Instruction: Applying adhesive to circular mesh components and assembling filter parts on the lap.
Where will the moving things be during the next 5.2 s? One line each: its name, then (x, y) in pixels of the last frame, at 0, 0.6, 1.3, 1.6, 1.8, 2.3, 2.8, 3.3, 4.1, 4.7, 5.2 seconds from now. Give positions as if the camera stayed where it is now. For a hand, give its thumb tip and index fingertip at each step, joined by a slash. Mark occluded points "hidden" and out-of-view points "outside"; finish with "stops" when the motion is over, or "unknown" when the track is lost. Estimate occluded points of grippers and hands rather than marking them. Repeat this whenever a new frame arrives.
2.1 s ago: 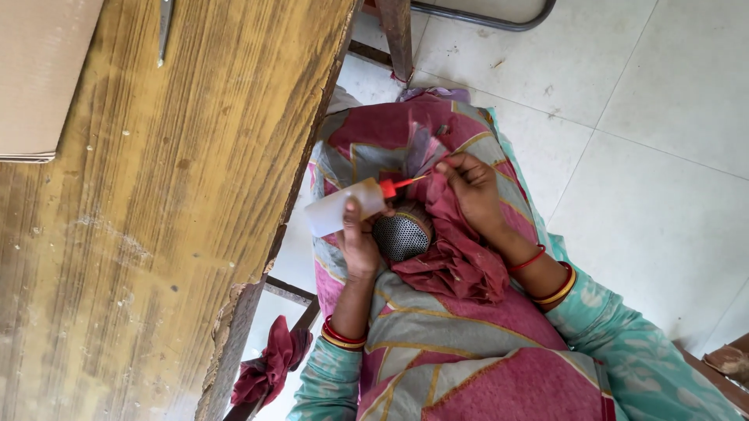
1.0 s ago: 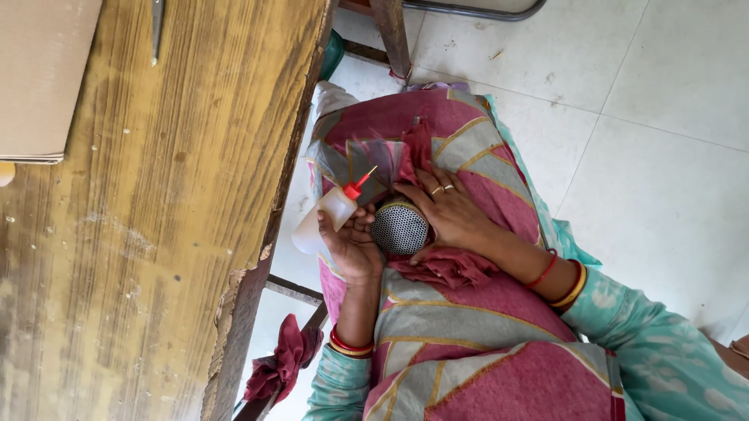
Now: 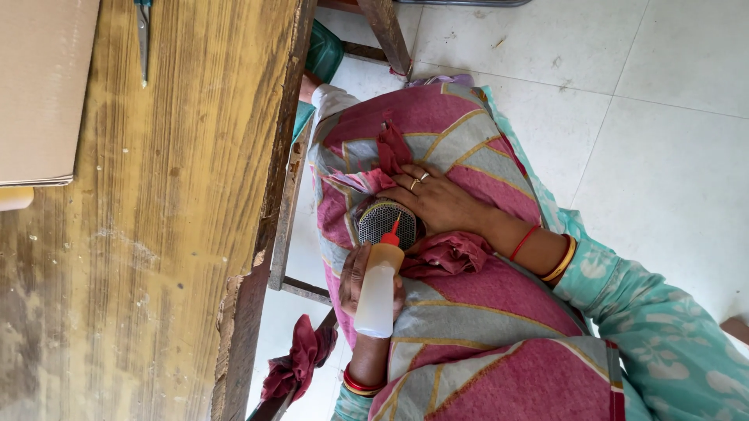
right hand: (407, 231)/(381, 193) (405, 227)/(383, 193) (406, 226)/(382, 194) (406, 223)/(383, 194) (407, 226)/(383, 193) (408, 233)/(382, 193) (406, 241)/(383, 193) (406, 249)/(384, 190) stops

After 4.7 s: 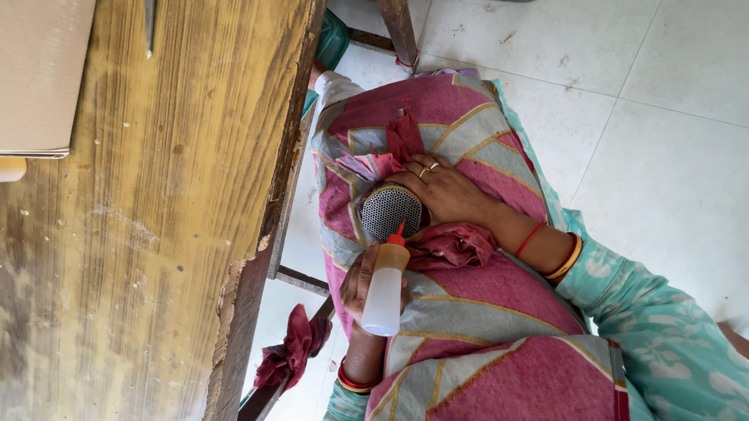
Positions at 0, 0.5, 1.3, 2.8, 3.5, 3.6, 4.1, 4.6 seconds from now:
squeeze glue bottle with red nozzle: (385, 285) (384, 288) (383, 293) (383, 296) (382, 296) stops
left hand: (404, 271)/(376, 249) (404, 273)/(375, 249) (402, 276)/(374, 255) (402, 281)/(373, 259) (402, 283)/(375, 263) (401, 284)/(377, 265) stops

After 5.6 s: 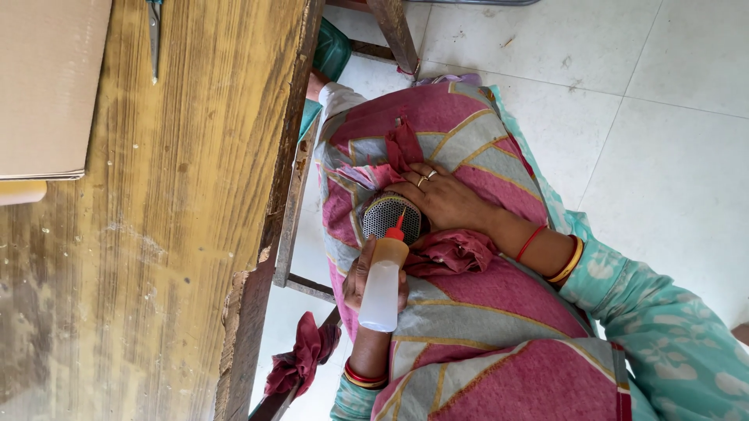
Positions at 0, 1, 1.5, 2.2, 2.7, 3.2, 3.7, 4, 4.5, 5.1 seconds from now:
left hand: (401, 263)/(377, 242) (395, 267)/(372, 247) (381, 271)/(371, 246) (374, 271)/(369, 246) (395, 272)/(381, 246) (396, 276)/(370, 254) (396, 275)/(374, 255) (394, 275)/(376, 256) (401, 276)/(380, 258) (401, 279)/(385, 263)
right hand: (410, 226)/(389, 185) (410, 234)/(389, 185) (410, 236)/(390, 183) (410, 240)/(390, 183) stops

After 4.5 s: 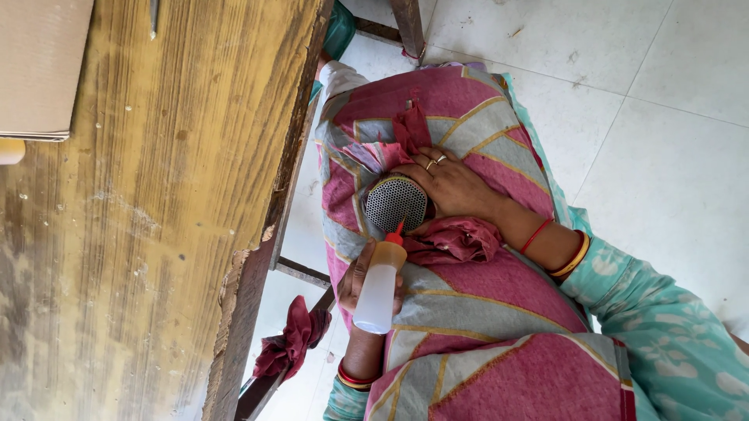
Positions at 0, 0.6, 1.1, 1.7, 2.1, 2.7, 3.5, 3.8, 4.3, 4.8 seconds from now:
squeeze glue bottle with red nozzle: (379, 283) (381, 282) (380, 283) (379, 289) (379, 290) (380, 291) (378, 295) (385, 293) (371, 276) (379, 262)
left hand: (398, 267)/(378, 249) (399, 270)/(382, 253) (398, 268)/(372, 245) (399, 274)/(383, 259) (396, 275)/(379, 255) (399, 277)/(377, 257) (398, 282)/(381, 267) (408, 281)/(388, 262) (394, 268)/(362, 238) (384, 252)/(371, 225)
right hand: (413, 235)/(396, 169) (411, 233)/(397, 168) (412, 232)/(397, 167) (413, 233)/(397, 168) (412, 233)/(397, 169) (412, 232)/(397, 168) (412, 230)/(399, 168) (414, 232)/(397, 168) (409, 232)/(394, 168) (412, 211)/(394, 168)

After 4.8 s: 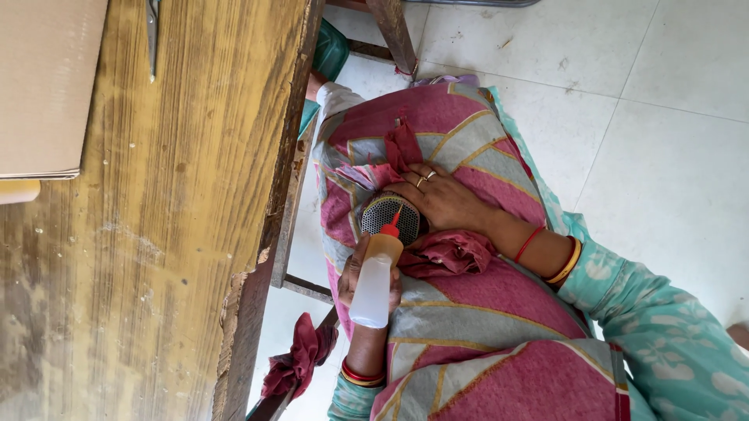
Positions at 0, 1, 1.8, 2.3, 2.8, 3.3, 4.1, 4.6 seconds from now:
left hand: (380, 267)/(367, 241) (393, 261)/(377, 247) (394, 265)/(378, 251) (396, 266)/(375, 249) (395, 267)/(378, 254) (394, 276)/(365, 248) (379, 271)/(365, 247) (405, 262)/(376, 236)
right hand: (408, 225)/(389, 186) (410, 228)/(389, 185) (409, 238)/(389, 185) (408, 245)/(389, 184) (408, 245)/(391, 183) (408, 245)/(390, 185) (407, 239)/(387, 184) (408, 222)/(388, 184)

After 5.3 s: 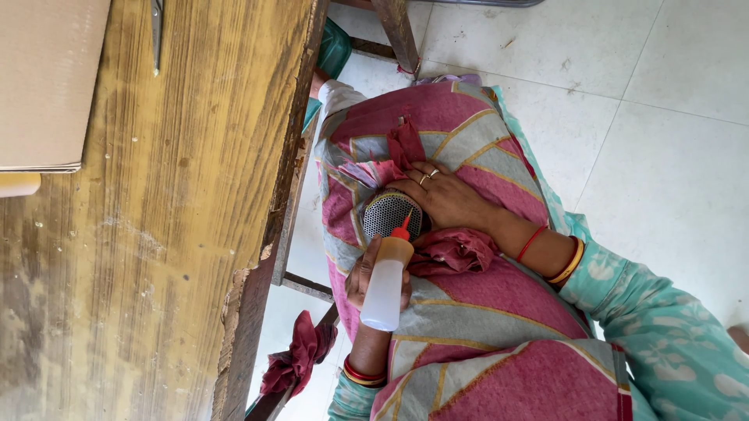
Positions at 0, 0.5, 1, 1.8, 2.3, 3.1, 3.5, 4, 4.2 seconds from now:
left hand: (407, 261)/(386, 246) (406, 262)/(386, 245) (411, 263)/(386, 243) (413, 268)/(388, 246) (406, 282)/(383, 257) (396, 268)/(369, 247) (383, 273)/(369, 251) (364, 277)/(370, 247) (398, 275)/(372, 253)
right hand: (410, 223)/(390, 183) (409, 224)/(390, 183) (411, 223)/(390, 181) (411, 229)/(390, 180) (411, 236)/(391, 178) stops

